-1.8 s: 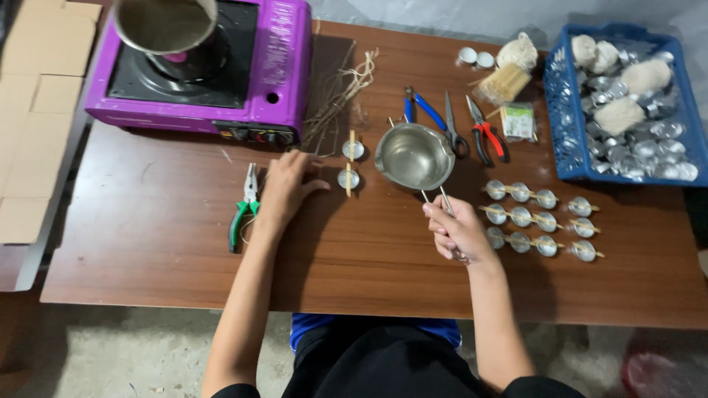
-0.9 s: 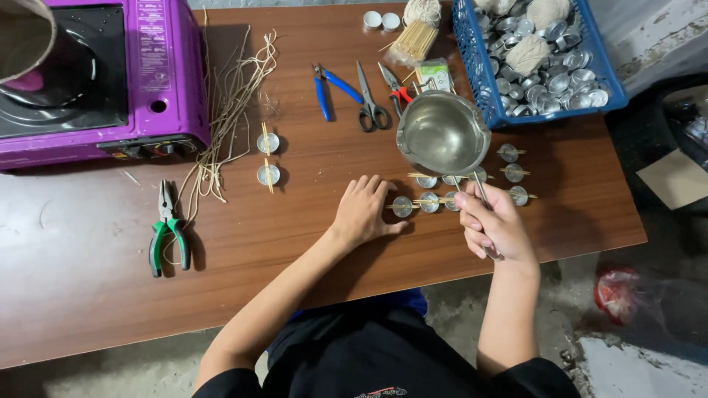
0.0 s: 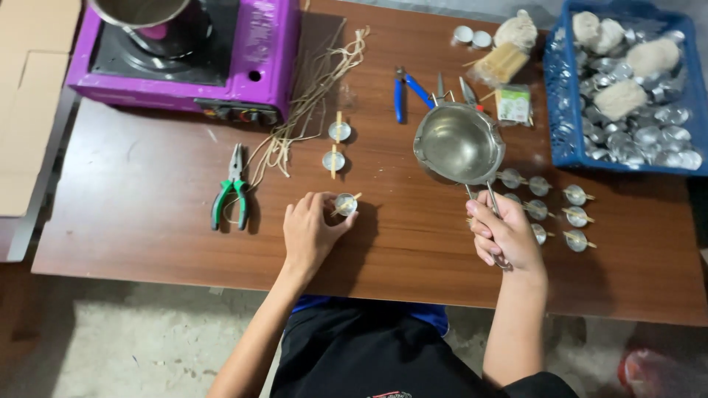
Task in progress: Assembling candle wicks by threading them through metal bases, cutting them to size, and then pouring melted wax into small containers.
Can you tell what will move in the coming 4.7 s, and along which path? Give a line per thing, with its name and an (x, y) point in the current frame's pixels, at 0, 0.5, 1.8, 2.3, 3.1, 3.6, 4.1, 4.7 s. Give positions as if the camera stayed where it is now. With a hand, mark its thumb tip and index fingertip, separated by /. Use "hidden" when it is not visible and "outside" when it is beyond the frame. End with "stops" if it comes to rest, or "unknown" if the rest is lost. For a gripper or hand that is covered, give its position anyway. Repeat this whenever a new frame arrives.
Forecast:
small steel wax pouring pot: (459, 144) (431, 139) (400, 159) (392, 165) (377, 174) stops
tealight cup with wick stick: (345, 205) (326, 200) (333, 199) stops
left hand: (354, 217)/(333, 198) (339, 208)/(310, 201) (345, 205)/(317, 201) (337, 188)/(301, 176) (303, 137)/(300, 153) stops
right hand: (469, 203)/(470, 215) (445, 196)/(446, 208) (413, 211)/(419, 222) (401, 219)/(407, 231) (384, 228)/(390, 240) stops

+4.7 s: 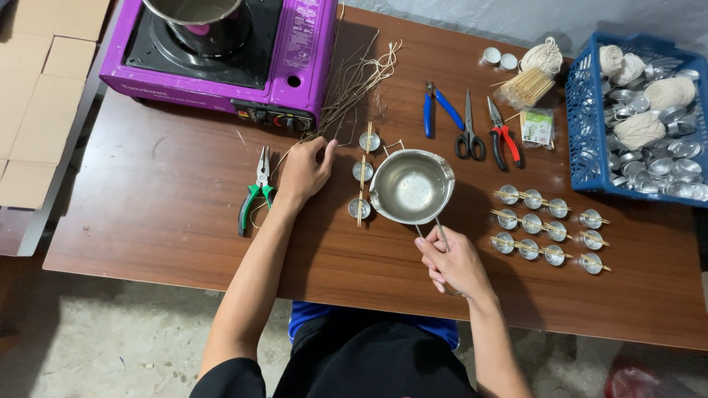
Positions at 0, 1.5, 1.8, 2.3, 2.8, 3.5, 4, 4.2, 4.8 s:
small steel wax pouring pot: (412, 187) (552, 205) (606, 214) (611, 212) (600, 209) (540, 180) (527, 174) stops
tealight cup with wick stick: (508, 195) (508, 195) (508, 195) (508, 195) (499, 191) (424, 159) (400, 143) stops
left hand: (334, 145)/(327, 158) (414, 158)/(428, 140) (476, 189)/(487, 165) (497, 204)/(503, 178) (488, 202)/(491, 178) (422, 172)/(413, 150) (405, 155)/(384, 137) (403, 156)/(384, 133) (407, 148)/(385, 134)
right hand: (418, 241)/(422, 253) (551, 268)/(547, 275) (599, 278)/(595, 290) (606, 273)/(602, 284) (593, 271)/(588, 282) (545, 242)/(539, 253) (535, 237)/(530, 247) stops

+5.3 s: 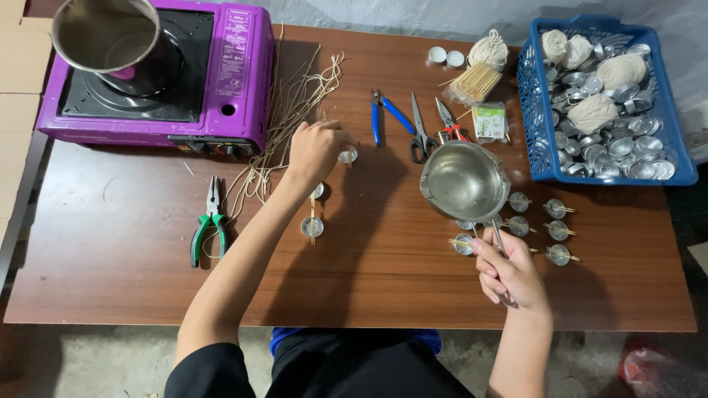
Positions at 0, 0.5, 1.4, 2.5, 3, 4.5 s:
small steel wax pouring pot: (465, 181) (462, 182) (457, 181) (433, 166) (397, 152) (388, 139)
left hand: (350, 146)/(348, 148) (351, 149)/(349, 148) (351, 150)/(345, 151) (311, 130)/(309, 133) (283, 146)/(298, 165) (282, 149)/(295, 171)
right hand: (475, 242)/(475, 252) (473, 242)/(473, 252) (468, 241)/(471, 251) (442, 221)/(447, 232) (400, 199)/(404, 211) (386, 187)/(389, 199)

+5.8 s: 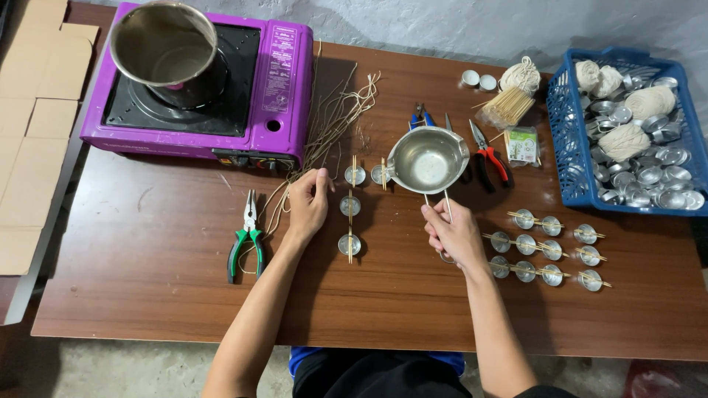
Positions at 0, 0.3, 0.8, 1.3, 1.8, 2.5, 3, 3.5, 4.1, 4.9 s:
small steel wax pouring pot: (427, 160) (428, 160) (428, 162) (503, 194) (586, 243) (607, 254) (600, 253) (575, 234) (498, 207) (474, 210)
tealight cup with wick stick: (500, 241) (500, 241) (500, 241) (500, 241) (500, 241) (500, 241) (501, 238) (450, 213) (383, 217) (385, 213)
left hand: (324, 168)/(333, 191) (325, 168)/(334, 191) (324, 168)/(333, 190) (336, 169)/(337, 179) (467, 238)/(481, 200) (489, 257)/(493, 225) (488, 249)/(490, 224) (439, 224)/(427, 205) (386, 226)/(364, 220) (389, 219)/(364, 215)
right hand: (425, 208)/(427, 220) (425, 208)/(426, 221) (428, 207)/(430, 219) (506, 247)/(505, 262) (585, 307)/(579, 320) (606, 317)/(597, 327) (599, 316)/(589, 325) (578, 297)/(571, 307) (513, 267)/(511, 278) (489, 265)/(487, 276)

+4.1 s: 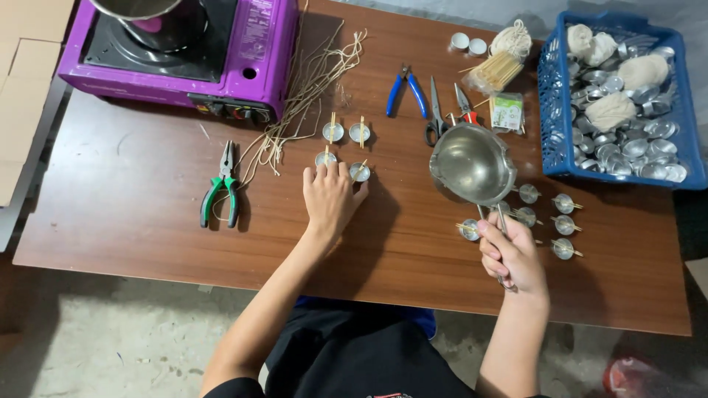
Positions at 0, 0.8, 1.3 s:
small steel wax pouring pot: (472, 164) (449, 167) (437, 164)
right hand: (482, 224)/(479, 235) (460, 221)/(457, 233) (447, 216)/(446, 228)

